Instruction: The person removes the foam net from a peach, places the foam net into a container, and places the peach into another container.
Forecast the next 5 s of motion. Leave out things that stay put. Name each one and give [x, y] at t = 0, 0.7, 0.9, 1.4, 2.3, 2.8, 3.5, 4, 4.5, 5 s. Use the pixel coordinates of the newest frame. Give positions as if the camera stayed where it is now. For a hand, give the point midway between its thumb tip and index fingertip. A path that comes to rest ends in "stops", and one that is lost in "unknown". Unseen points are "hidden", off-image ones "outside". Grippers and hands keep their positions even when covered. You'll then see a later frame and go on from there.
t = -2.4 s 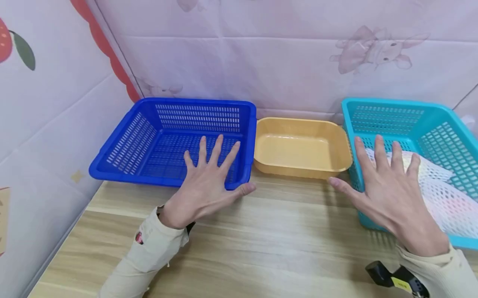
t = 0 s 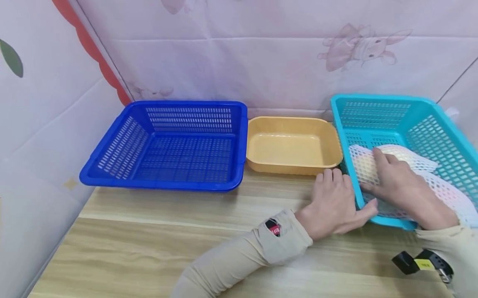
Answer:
yellow-pink peach: [367, 169] [366, 169] [366, 168] [367, 168] [369, 166] [371, 164] [377, 155] [380, 151] [363, 156] [332, 179]
white foam net sleeve: [364, 167] [364, 168] [363, 168] [362, 167] [365, 166] [366, 164] [369, 153] [368, 148] [349, 156] [321, 180]
left hand: [352, 196] [353, 197] [352, 198] [352, 199] [354, 199] [354, 199] [356, 198] [340, 181] [311, 164] [303, 169]
right hand: [361, 164] [362, 169] [362, 167] [365, 166] [365, 166] [367, 165] [373, 154] [376, 148] [358, 157] [326, 177]

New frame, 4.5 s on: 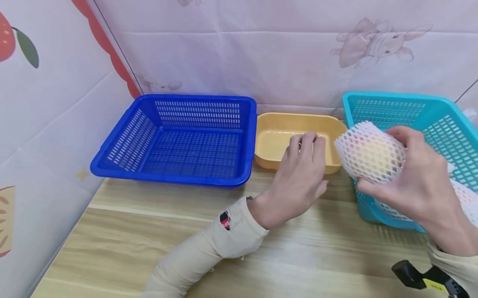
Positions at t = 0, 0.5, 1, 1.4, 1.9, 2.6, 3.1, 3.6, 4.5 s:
yellow-pink peach: [376, 156] [342, 178] [310, 204] [297, 215] [292, 219] stops
white foam net sleeve: [371, 153] [341, 176] [311, 204] [298, 215] [293, 220] stops
left hand: [320, 162] [313, 167] [292, 191] [283, 210] [277, 218] [276, 220] [274, 220] [274, 218] [278, 215]
right hand: [370, 157] [336, 176] [304, 199] [290, 208] [285, 215] [285, 217] [285, 218] [285, 218] [289, 216]

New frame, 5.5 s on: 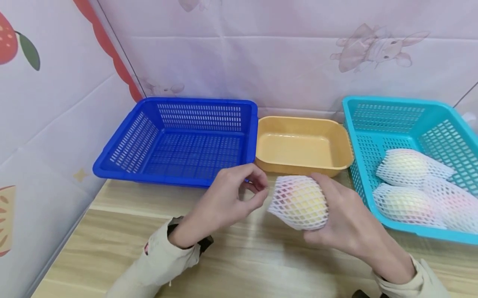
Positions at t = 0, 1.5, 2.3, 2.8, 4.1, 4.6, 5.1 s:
yellow-pink peach: [305, 203] [294, 186] [286, 189] [275, 180] [267, 172] [264, 169] [262, 167]
white foam net sleeve: [300, 203] [290, 186] [283, 190] [281, 182] [273, 174] [273, 170] [272, 168]
left hand: [263, 190] [267, 181] [272, 191] [266, 181] [259, 172] [255, 170] [253, 167]
right hand: [299, 204] [293, 188] [285, 189] [288, 182] [296, 174] [297, 171] [302, 171]

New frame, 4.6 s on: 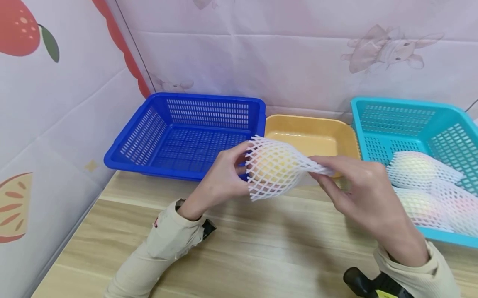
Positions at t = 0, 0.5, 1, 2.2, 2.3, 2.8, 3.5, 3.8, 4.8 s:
yellow-pink peach: [271, 166] [269, 164] [268, 162] [255, 151] [253, 151] [245, 145] [241, 140] stops
white foam net sleeve: [280, 167] [279, 165] [281, 164] [290, 153] [292, 153] [299, 146] [297, 145] stops
left hand: [262, 166] [260, 164] [258, 161] [251, 152] [251, 151] [242, 145] [236, 141] stops
right hand: [305, 169] [310, 168] [314, 168] [320, 158] [322, 156] [325, 150] [320, 151] [321, 150] [314, 148]

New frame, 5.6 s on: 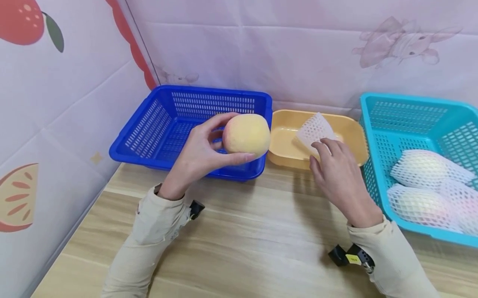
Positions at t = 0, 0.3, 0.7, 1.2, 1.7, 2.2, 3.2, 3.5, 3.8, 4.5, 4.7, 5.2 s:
yellow-pink peach: [246, 136] [237, 133] [224, 134] [225, 136] [219, 134] [205, 136] [170, 144] stops
left hand: [243, 137] [234, 134] [222, 134] [222, 136] [217, 133] [205, 137] [168, 141] [167, 145] [165, 148] [165, 150] [166, 148] [165, 144]
right hand: [309, 152] [299, 151] [273, 152] [259, 153] stops

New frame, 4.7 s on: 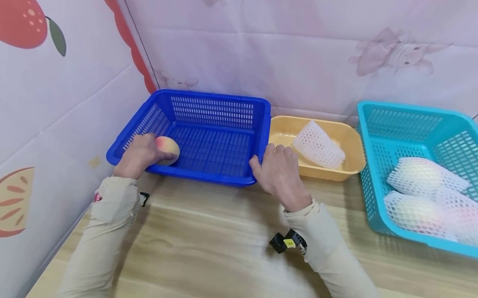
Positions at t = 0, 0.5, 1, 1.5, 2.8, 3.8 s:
left hand: [163, 152] [163, 148] [163, 145] [170, 137] [237, 146] [279, 157]
right hand: [259, 159] [259, 158] [257, 158] [260, 157] [295, 150] [338, 156]

